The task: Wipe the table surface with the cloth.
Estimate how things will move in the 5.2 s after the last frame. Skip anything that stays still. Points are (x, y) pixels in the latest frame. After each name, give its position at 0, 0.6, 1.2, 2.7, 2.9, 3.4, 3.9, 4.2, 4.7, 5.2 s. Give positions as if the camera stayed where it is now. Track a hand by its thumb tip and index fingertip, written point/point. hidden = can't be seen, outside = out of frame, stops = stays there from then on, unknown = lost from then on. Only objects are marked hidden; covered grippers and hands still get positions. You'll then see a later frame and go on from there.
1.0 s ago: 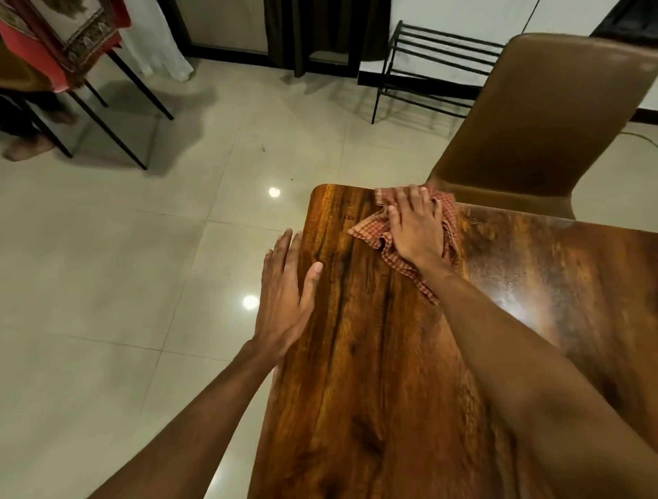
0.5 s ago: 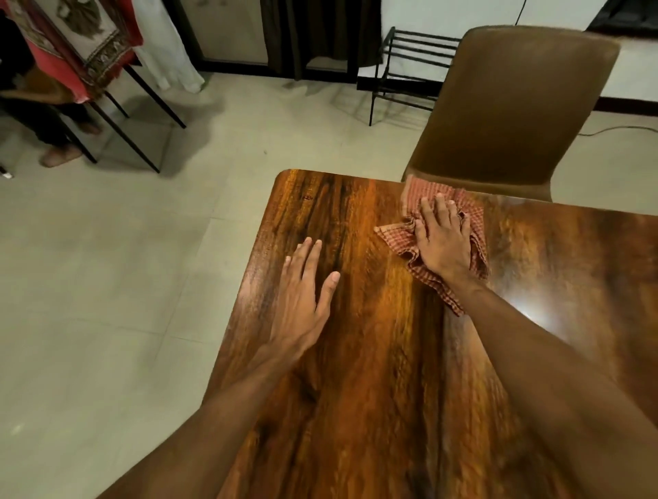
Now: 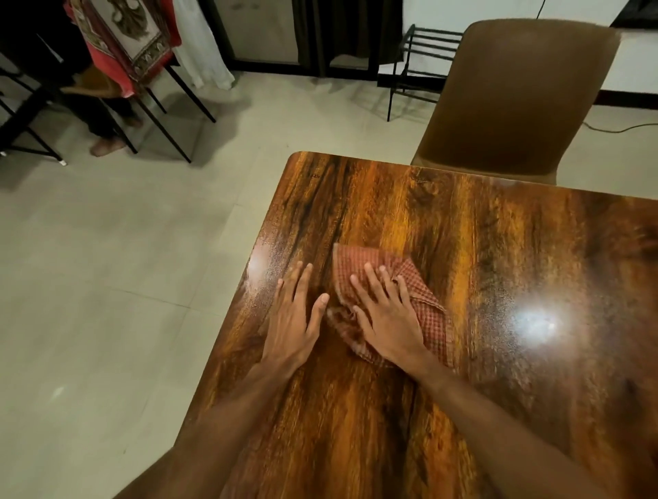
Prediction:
red checkered cloth: (389, 303) (281, 341) (262, 327) (422, 291) (413, 231) (329, 191) (455, 199) (513, 217) (510, 269) (440, 399)
left hand: (324, 293)/(309, 263) (212, 378)/(200, 343) (161, 420)/(151, 382) (332, 312)/(319, 278) (318, 288)/(303, 258) (296, 272)/(281, 247) (350, 246)/(338, 219) (384, 254)/(372, 225) (407, 291)/(395, 259) (362, 359)/(353, 317)
right hand: (359, 303)/(361, 272) (240, 346)/(244, 311) (224, 328)/(228, 296) (391, 277)/(408, 249) (388, 219)/(406, 197) (299, 185)/(300, 167) (434, 182)/(440, 163) (498, 191)/(515, 176) (489, 258)/(502, 236) (407, 392)/(418, 353)

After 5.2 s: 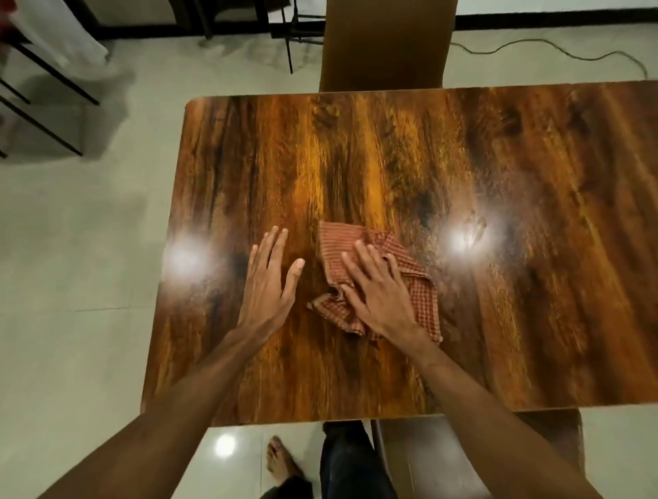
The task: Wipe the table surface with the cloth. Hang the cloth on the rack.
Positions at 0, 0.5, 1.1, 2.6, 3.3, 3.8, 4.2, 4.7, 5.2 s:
red checkered cloth: (375, 282) (239, 361) (315, 383) (2, 225) outside outside outside outside outside
left hand: (298, 259)/(283, 230) (170, 385)/(162, 345) (231, 410)/(218, 369) outside outside outside outside outside outside
right hand: (348, 285)/(351, 252) (190, 380)/(193, 337) (321, 357)/(332, 320) (72, 189)/(80, 165) outside outside outside outside outside

